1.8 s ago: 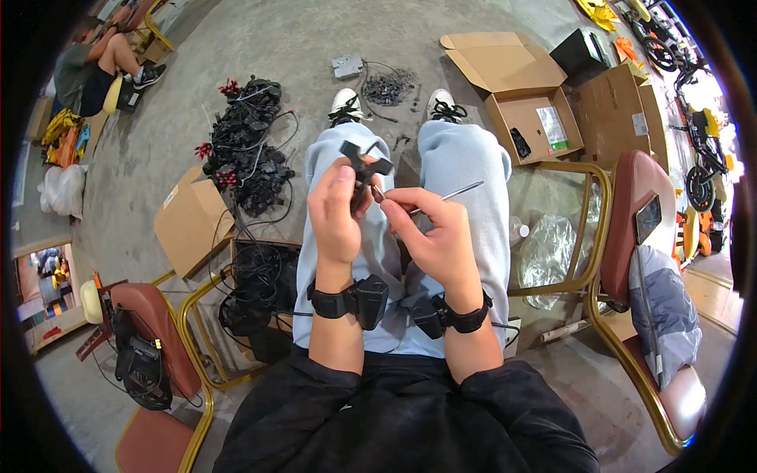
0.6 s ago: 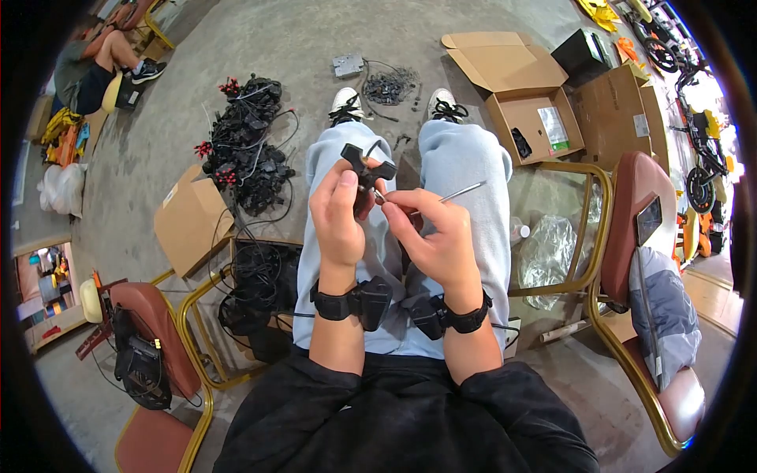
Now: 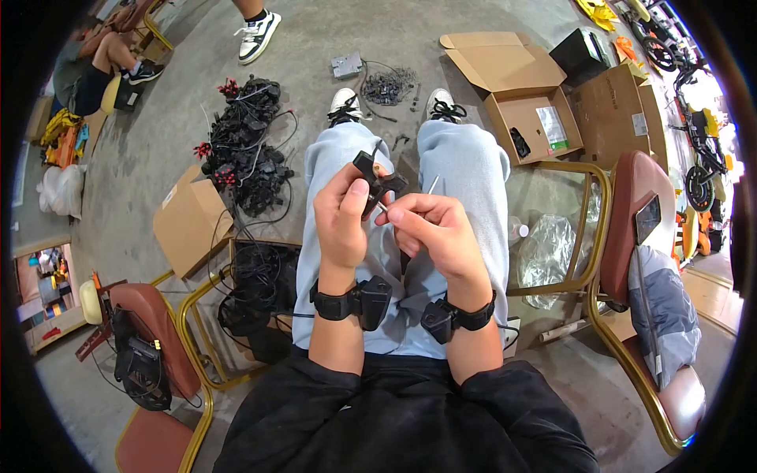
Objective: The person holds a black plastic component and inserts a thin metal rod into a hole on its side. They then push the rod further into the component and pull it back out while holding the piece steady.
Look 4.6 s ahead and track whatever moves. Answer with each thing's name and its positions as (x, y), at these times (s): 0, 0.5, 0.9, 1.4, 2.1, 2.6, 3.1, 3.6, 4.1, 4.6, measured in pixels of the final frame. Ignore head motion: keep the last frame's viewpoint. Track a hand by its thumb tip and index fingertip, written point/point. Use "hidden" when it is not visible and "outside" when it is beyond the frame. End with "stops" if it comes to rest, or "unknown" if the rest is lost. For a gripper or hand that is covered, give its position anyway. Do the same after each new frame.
black plastic component: (375, 184) (361, 175) (374, 182) (381, 186) (381, 185) (373, 171) (380, 176) (378, 186) stops
thin L-shaped metal rod (hex key): (415, 216) (425, 211) (412, 214) (406, 216) (407, 215) (429, 200) (425, 208) (424, 218) stops
left hand: (357, 179)/(382, 173) (343, 170)/(370, 162) (350, 178)/(379, 172) (360, 180)/(386, 176) (362, 182)/(389, 174) (356, 163)/(384, 164) (361, 169)/(388, 167) (353, 177)/(386, 172) stops
right hand: (395, 215)/(384, 218) (396, 206)/(391, 202) (396, 207)/(381, 218) (402, 208)/(389, 219) (401, 207)/(389, 219) (400, 200)/(400, 192) (396, 204)/(390, 208) (385, 223)/(392, 218) (388, 223)/(379, 220) (395, 219)/(384, 214)

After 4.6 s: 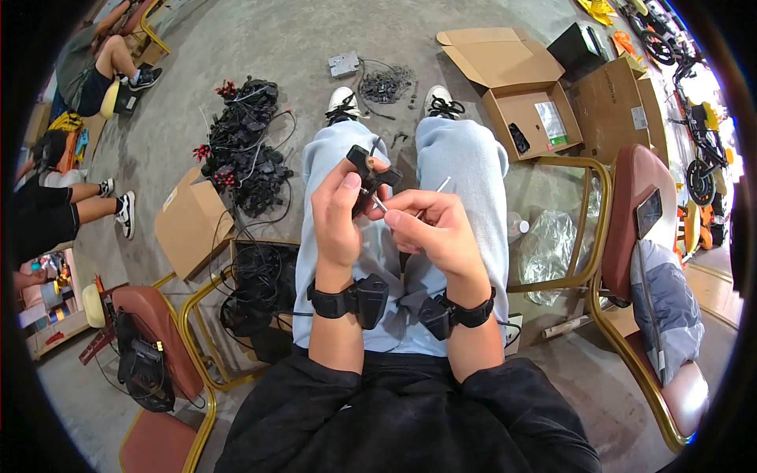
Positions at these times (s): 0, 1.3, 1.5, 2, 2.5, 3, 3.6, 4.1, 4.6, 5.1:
right hand: (391, 216)/(380, 211) (395, 215)/(383, 220) (396, 214)/(385, 222) (385, 207)/(385, 196) (385, 208)/(380, 203) (392, 205)/(380, 205) (382, 212)/(381, 197) (386, 216)/(389, 214) (390, 214)/(390, 207) (395, 217)/(384, 223)

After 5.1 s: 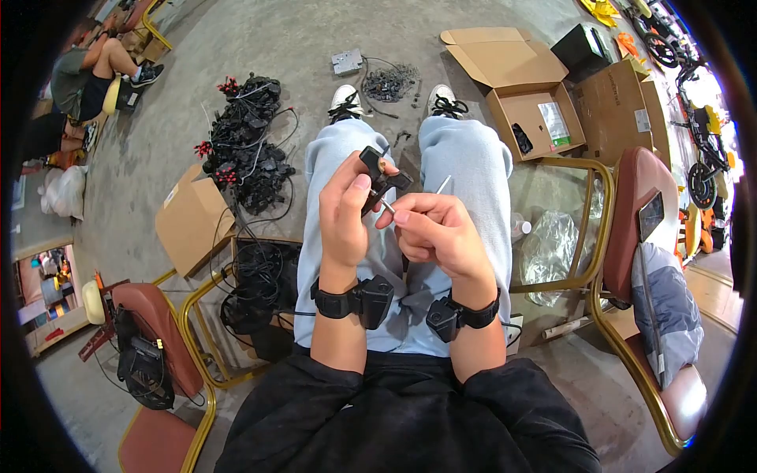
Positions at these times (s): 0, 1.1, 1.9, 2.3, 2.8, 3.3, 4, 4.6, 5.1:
right hand: (399, 217)/(389, 224) (408, 211)/(389, 226) (409, 212)/(390, 219) (407, 215)/(401, 200) (407, 212)/(394, 214) (403, 210)/(391, 208) (399, 211)/(391, 205) (396, 209)/(390, 200) (404, 212)/(387, 221)

